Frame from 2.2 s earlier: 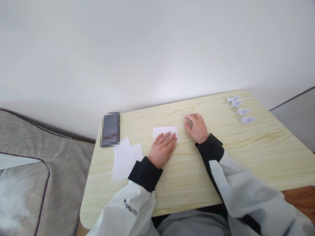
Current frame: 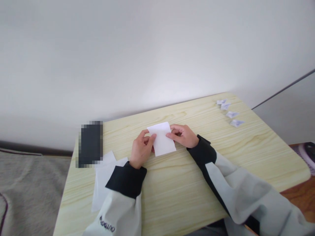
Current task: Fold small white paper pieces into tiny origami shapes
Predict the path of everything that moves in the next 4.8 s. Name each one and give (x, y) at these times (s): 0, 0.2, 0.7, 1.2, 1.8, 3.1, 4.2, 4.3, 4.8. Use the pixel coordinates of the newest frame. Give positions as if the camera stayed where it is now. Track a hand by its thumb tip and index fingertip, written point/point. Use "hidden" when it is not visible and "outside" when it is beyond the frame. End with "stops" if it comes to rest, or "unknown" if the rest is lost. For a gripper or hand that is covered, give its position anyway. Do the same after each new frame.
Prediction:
small white paper sheet: (162, 139) (162, 140) (162, 142) (162, 144) (159, 146) (160, 148) stops
left hand: (157, 136)/(154, 134) (159, 138)/(155, 135) (158, 139)/(154, 140) (145, 132)/(154, 134) (158, 140)/(157, 134) (158, 139)/(159, 139) stops

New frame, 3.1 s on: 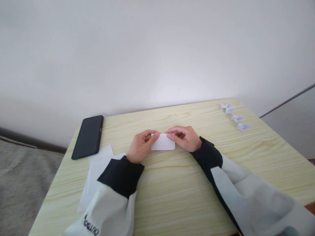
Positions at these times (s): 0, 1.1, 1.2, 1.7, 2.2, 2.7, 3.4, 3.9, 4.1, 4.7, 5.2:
small white paper sheet: (163, 142) (163, 142) (163, 142) (163, 143) (165, 146) (165, 147) (156, 138) (164, 143) (163, 145) (165, 147) (169, 144)
left hand: (161, 134)/(161, 136) (160, 134)/(160, 136) (160, 134)/(160, 136) (161, 135)/(160, 137) (164, 139)/(163, 140) (165, 140)/(164, 141) (154, 132)/(153, 133) (162, 138)/(161, 138) (165, 141)/(163, 139) (162, 142)/(163, 143) (159, 141)/(160, 142)
right hand: (168, 136)/(166, 135) (168, 138)/(166, 135) (169, 137)/(166, 135) (168, 138)/(166, 136) (167, 140)/(167, 140) (168, 141)/(167, 141) (172, 137)/(174, 137) (168, 140)/(167, 140) (168, 140)/(166, 142) (167, 141)/(165, 143) (172, 136)/(169, 138)

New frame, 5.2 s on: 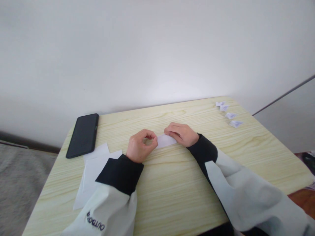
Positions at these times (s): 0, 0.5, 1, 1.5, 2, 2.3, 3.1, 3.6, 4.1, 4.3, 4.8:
small white paper sheet: (165, 141) (165, 142) (163, 147) (160, 141) (166, 140) (166, 142) (169, 140) (166, 140) (165, 141) stops
left hand: (155, 139)/(155, 140) (159, 139)/(158, 136) (159, 141)/(160, 143) (152, 135)/(153, 138) (153, 137)/(154, 141) (153, 135)/(155, 138) (156, 139)/(158, 137) (160, 142)/(161, 139) stops
right hand: (168, 134)/(165, 136) (166, 134)/(166, 136) (165, 141)/(164, 143) (171, 132)/(171, 134) (169, 132)/(170, 137) (168, 133)/(169, 138) (171, 131)/(171, 134) (170, 135)/(168, 134) (171, 139)/(166, 138) (172, 139)/(165, 138) (175, 140)/(166, 138)

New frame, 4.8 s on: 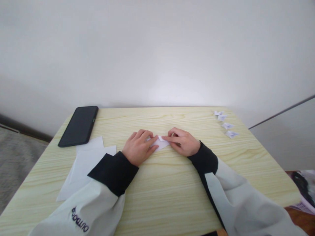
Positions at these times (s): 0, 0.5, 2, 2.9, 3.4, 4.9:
small white paper sheet: (160, 143) (160, 143) (162, 144) (156, 149) (159, 150) (160, 154)
left hand: (157, 145)/(158, 138) (157, 145)/(159, 137) (159, 143)/(159, 138) (157, 141)/(157, 143) (155, 141)/(155, 144) (158, 143)/(156, 149)
right hand: (172, 142)/(163, 139) (171, 142)/(162, 140) (169, 141)/(165, 141) (161, 142)/(160, 144) (165, 142)/(164, 145) (166, 146)/(170, 151)

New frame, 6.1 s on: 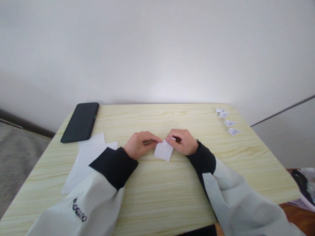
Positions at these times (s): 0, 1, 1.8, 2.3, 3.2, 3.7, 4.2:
small white paper sheet: (164, 150) (164, 147) (163, 144) (162, 134) (160, 131) stops
left hand: (160, 144)/(162, 143) (154, 143)/(161, 144) (154, 141)/(161, 141) (154, 138)/(158, 136) (157, 138)/(156, 140) (159, 142)/(162, 138) (159, 144)/(164, 138)
right hand: (167, 140)/(168, 143) (168, 137)/(167, 139) (170, 134)/(166, 133) (162, 146)/(163, 137) (165, 138)/(164, 138) (165, 131)/(167, 132) (164, 131)/(168, 132)

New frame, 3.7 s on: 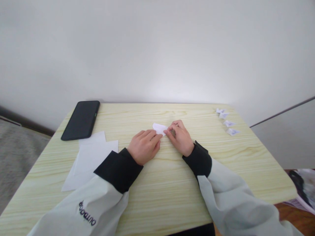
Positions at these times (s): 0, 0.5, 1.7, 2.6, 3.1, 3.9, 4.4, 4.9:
right hand: (165, 131)/(167, 132) (164, 130)/(168, 131) (166, 133)/(167, 129) (166, 134)/(167, 127) (167, 135)/(166, 126) stops

